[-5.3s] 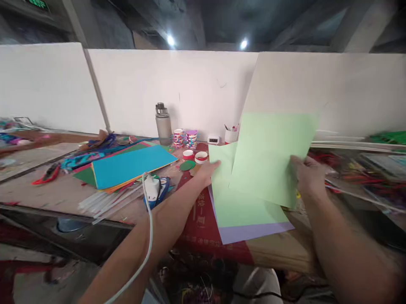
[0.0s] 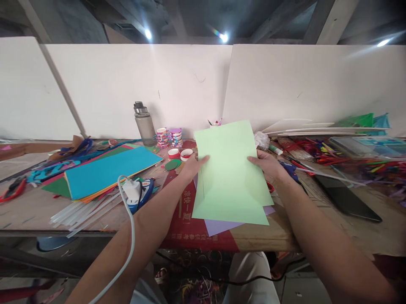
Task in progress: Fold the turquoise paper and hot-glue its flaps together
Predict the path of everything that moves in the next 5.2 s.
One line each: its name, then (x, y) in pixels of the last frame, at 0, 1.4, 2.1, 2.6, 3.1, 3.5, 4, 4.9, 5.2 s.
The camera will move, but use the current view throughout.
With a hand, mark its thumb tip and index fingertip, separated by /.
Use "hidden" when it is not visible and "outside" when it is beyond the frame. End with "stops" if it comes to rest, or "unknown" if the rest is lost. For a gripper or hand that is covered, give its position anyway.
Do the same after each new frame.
light green paper sheet: (228, 165) (228, 164) (227, 162) (229, 163) (227, 163) (227, 163) (226, 161) (226, 155) (227, 156)

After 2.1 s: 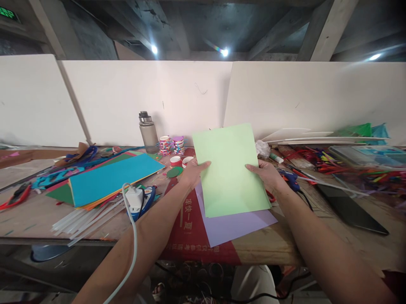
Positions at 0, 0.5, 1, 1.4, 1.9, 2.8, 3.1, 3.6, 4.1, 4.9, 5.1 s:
light green paper sheet: (229, 171) (231, 171) (229, 171) (229, 171) (228, 169) (227, 164) (229, 164) (224, 165) (221, 164) (224, 167) (224, 166)
right hand: (246, 166)/(245, 164) (247, 164)/(246, 164) (246, 167)/(246, 166) (247, 165)/(245, 166) (247, 165)/(244, 166) (249, 161)/(247, 162) (250, 160)/(247, 161) (242, 168)/(239, 170) (239, 166)/(237, 168) (243, 169)/(240, 175) (243, 170)/(243, 176)

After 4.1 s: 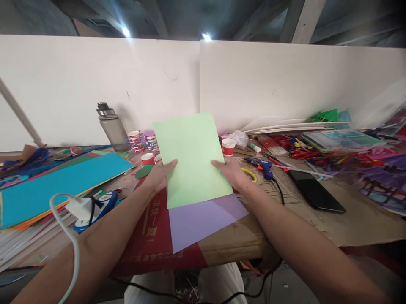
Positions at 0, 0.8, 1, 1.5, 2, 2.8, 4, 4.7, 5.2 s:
light green paper sheet: (192, 160) (196, 163) (195, 163) (195, 161) (206, 182) (207, 189) (208, 186) (201, 169) (182, 137)
left hand: (179, 161)/(179, 156) (180, 163)/(180, 159) (180, 163)/(179, 158) (180, 162)/(179, 157) (188, 172)/(191, 166) (191, 176)/(195, 168) (192, 175)/(195, 166) (185, 165)/(186, 161) (163, 149)/(166, 144)
right hand: (211, 162)/(210, 163) (213, 165)/(212, 171) (214, 166)/(215, 171) (215, 164)/(214, 167) (227, 146)/(223, 152) (238, 143)/(235, 148) (241, 142)/(237, 144) (239, 142)/(232, 147) unknown

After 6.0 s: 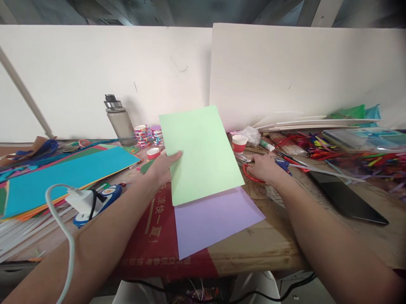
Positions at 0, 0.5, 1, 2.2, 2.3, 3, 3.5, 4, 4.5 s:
light green paper sheet: (200, 155) (207, 163) (207, 173) (206, 177) (206, 177) (207, 151) (208, 143) (205, 143) (211, 142)
left hand: (185, 153)/(185, 149) (189, 158)/(192, 156) (191, 165)/(194, 162) (188, 170)/(189, 165) (188, 170)/(189, 165) (187, 160)/(190, 157) (194, 165)/(196, 156) (192, 163)/(194, 159) (196, 168)/(198, 158)
right hand: (248, 167)/(252, 161) (241, 148)/(232, 149) unknown

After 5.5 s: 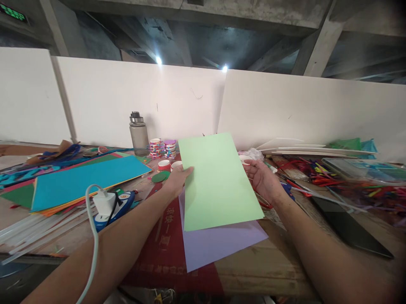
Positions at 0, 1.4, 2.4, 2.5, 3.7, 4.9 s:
light green paper sheet: (216, 181) (225, 208) (223, 201) (220, 198) (227, 189) (231, 179)
left hand: (199, 167)/(198, 166) (207, 181)/(209, 182) (207, 177)/(208, 176) (207, 177)/(207, 178) (208, 182)/(211, 182) (196, 170)/(194, 164)
right hand: (254, 160)/(245, 163) (253, 162)/(249, 164) (248, 166)/(243, 165) (242, 171)/(238, 170) (240, 179)/(239, 177) (241, 171)/(238, 170)

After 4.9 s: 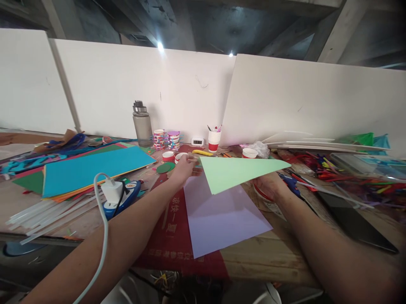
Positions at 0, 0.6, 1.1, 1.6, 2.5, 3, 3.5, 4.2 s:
light green paper sheet: (236, 171) (235, 151) (229, 149) (222, 156) (226, 154) (227, 158) (218, 176) (224, 179)
left hand: (201, 162)/(199, 156) (212, 163)/(212, 170) (193, 146)/(201, 146) (204, 158)/(206, 154) (210, 165)/(209, 162) (210, 164)/(209, 163) (203, 163)/(202, 162) (206, 161)/(207, 162)

